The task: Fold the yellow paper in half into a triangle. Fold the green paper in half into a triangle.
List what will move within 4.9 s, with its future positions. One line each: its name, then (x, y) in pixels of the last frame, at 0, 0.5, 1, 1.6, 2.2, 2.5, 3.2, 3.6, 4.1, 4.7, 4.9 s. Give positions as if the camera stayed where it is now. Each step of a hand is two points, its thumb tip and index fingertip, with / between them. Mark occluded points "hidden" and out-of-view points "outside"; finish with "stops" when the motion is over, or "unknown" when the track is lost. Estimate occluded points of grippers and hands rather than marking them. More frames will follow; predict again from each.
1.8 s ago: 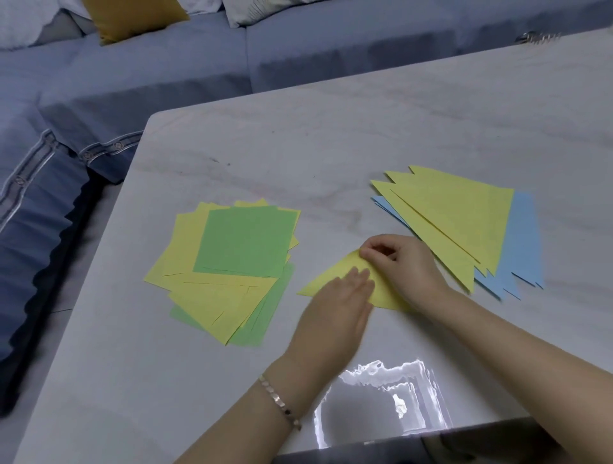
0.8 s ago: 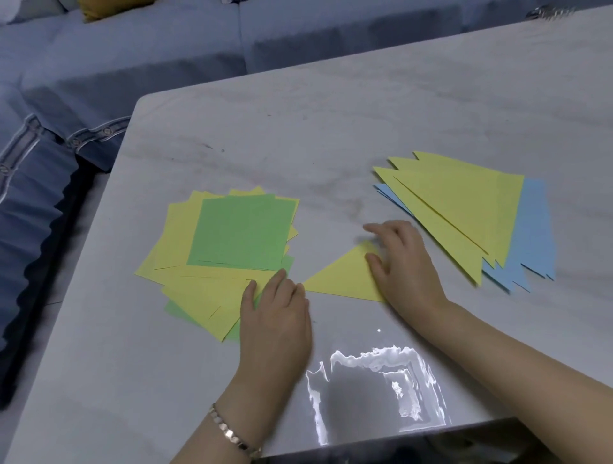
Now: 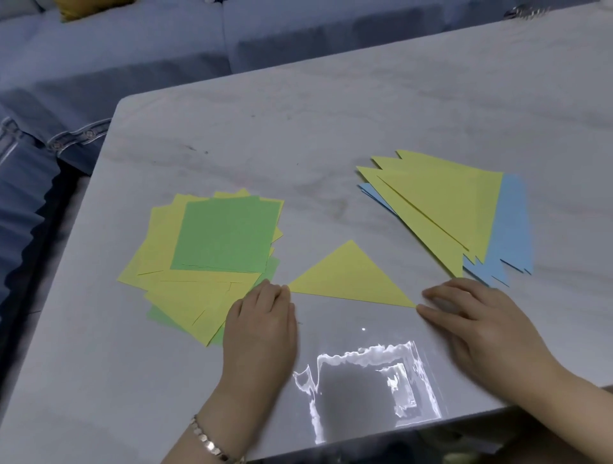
yellow paper sheet: (351, 277) (348, 273) (421, 199) (425, 205) stops
green paper sheet: (227, 234) (227, 234) (231, 231) (308, 268) (303, 280) (315, 298) (343, 309) (345, 315) (354, 287) (343, 284) (344, 284)
left hand: (283, 303)/(281, 297) (271, 281)/(272, 291) (244, 246)/(189, 222) (289, 283)/(282, 241) (298, 250)/(302, 241) (329, 272)/(318, 262) (351, 278)/(359, 293) (332, 281)/(341, 277) (329, 268)/(330, 251) (344, 327)/(351, 305) (323, 321)/(327, 302)
right hand: (444, 311)/(422, 309) (341, 294)/(368, 258) (398, 221)/(432, 183) (356, 273)/(341, 222) (327, 297)/(322, 294) (320, 305)/(317, 292) (334, 283)/(336, 244) (343, 287)/(346, 286) (350, 246)/(347, 251) (352, 250)/(349, 253) (352, 250)/(348, 254)

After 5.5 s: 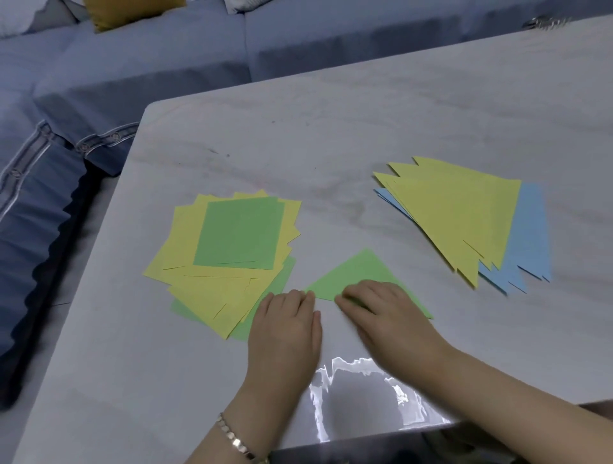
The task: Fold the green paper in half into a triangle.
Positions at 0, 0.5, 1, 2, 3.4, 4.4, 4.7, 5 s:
green paper sheet: (366, 278) (366, 285) (363, 278) (365, 285) (451, 215) stops
green paper sheet: (239, 232) (239, 232) (239, 232) (239, 232) (344, 272) (350, 297) (367, 307) (370, 316)
left hand: (310, 308)/(307, 300) (309, 309)/(308, 301) (309, 313)/(308, 304) (308, 313)/(308, 305) (310, 268)/(310, 233) (343, 287)/(352, 280) (361, 272)/(362, 287) (359, 281)/(363, 266)
right hand: (358, 314)/(341, 297) (420, 337)/(404, 320) (364, 313)/(357, 296) (409, 299)/(414, 302) (385, 260)/(361, 248) (367, 290)/(377, 293) (366, 282)/(377, 290) (366, 279)/(373, 259)

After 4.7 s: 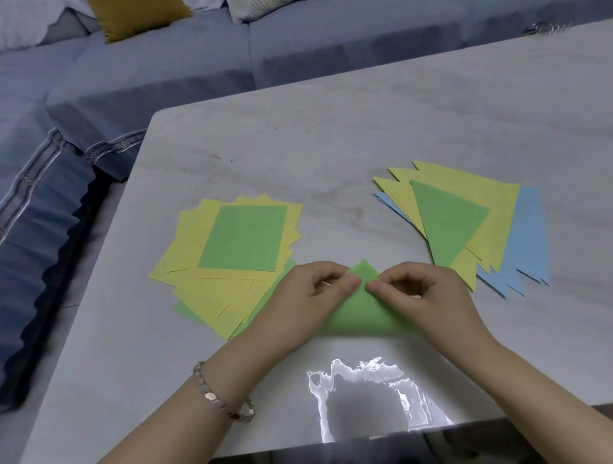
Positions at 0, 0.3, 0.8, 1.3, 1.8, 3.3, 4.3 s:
green paper sheet: (363, 308) (366, 317) (368, 316) (346, 278) (351, 282) (354, 278) (431, 210)
left hand: (358, 274)/(359, 289) (356, 283)/(359, 268) (357, 277)/(362, 269) (364, 318)/(374, 299) (306, 305)/(307, 295) (304, 306)/(306, 301) (290, 257)/(245, 226)
right hand: (363, 284)/(373, 291) (363, 281)/(369, 261) (357, 272)/(360, 268) (360, 251)/(359, 253) (361, 255)/(360, 254) (361, 292)/(375, 284) (433, 232)/(449, 199)

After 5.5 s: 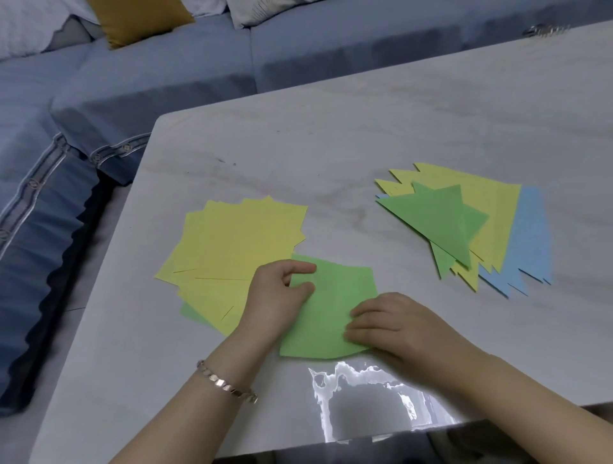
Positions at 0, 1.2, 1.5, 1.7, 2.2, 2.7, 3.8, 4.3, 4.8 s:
green paper sheet: (329, 308) (347, 298) (365, 314) (372, 321) (375, 325) (373, 325) (355, 282) stops
left hand: (315, 285)/(326, 268) (349, 280)/(352, 286) (360, 275)/(353, 310) (362, 298)/(371, 281) (357, 294)/(370, 276) (351, 293)/(368, 279) (366, 321)/(374, 302) (342, 317)/(348, 302) (290, 291)/(288, 298)
right hand: (359, 335)/(344, 330) (349, 305)/(348, 300) (356, 292)/(369, 278) (363, 291)/(371, 261) (369, 288)/(368, 279) (366, 290)/(362, 279) (367, 252)/(363, 257) stops

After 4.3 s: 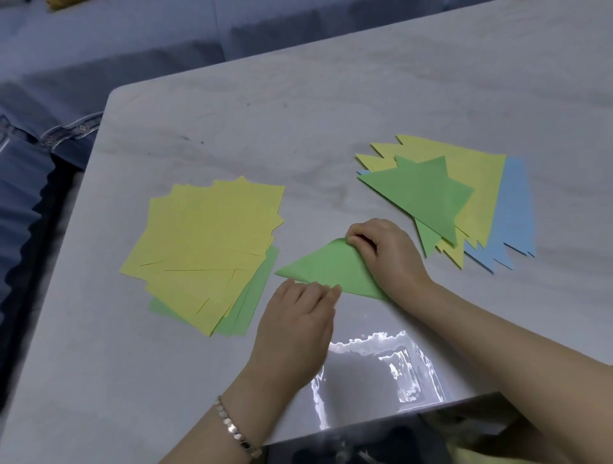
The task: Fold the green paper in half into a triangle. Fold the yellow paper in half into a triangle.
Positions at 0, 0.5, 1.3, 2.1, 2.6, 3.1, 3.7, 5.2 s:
green paper sheet: (337, 270) (341, 271) (346, 268) (342, 263) (449, 164) (438, 186) stops
yellow paper sheet: (231, 216) (231, 216) (231, 216) (231, 216) (231, 216) (250, 226) (267, 231) (308, 275)
left hand: (326, 304)/(332, 287) (269, 280)/(268, 287) (329, 299)/(322, 274) (331, 298)/(326, 276) (254, 249)/(205, 221) (248, 248)/(224, 221) (277, 257)/(243, 216) (266, 232)/(263, 258)
right hand: (352, 235)/(346, 243) (352, 235)/(346, 243) (386, 300)/(367, 293) (340, 277)/(367, 241) (443, 177)/(459, 160) (379, 241)/(383, 206) (353, 270)/(339, 267) (369, 272)/(340, 271)

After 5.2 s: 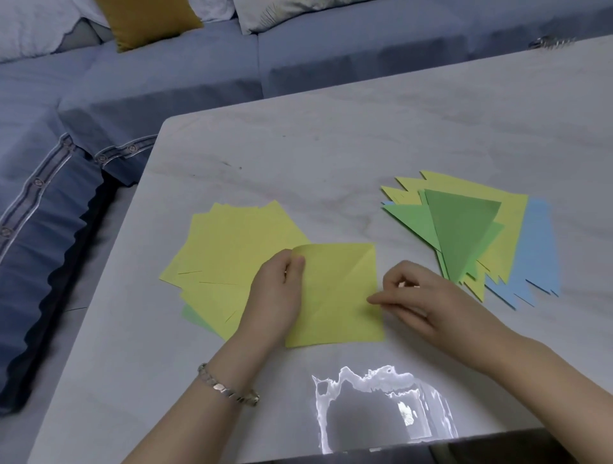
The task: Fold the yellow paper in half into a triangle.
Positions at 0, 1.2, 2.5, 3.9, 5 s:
yellow paper sheet: (334, 294) (356, 293) (365, 315) (351, 297) (364, 297)
left hand: (296, 252)/(293, 276) (347, 261)/(353, 280) (354, 275)/(361, 264) (340, 338)/(364, 313) (291, 344)/(308, 321)
right hand: (391, 296)/(364, 293) (356, 272)/(366, 278) (362, 276)/(358, 268) (358, 261)/(357, 267) (451, 334)/(442, 339)

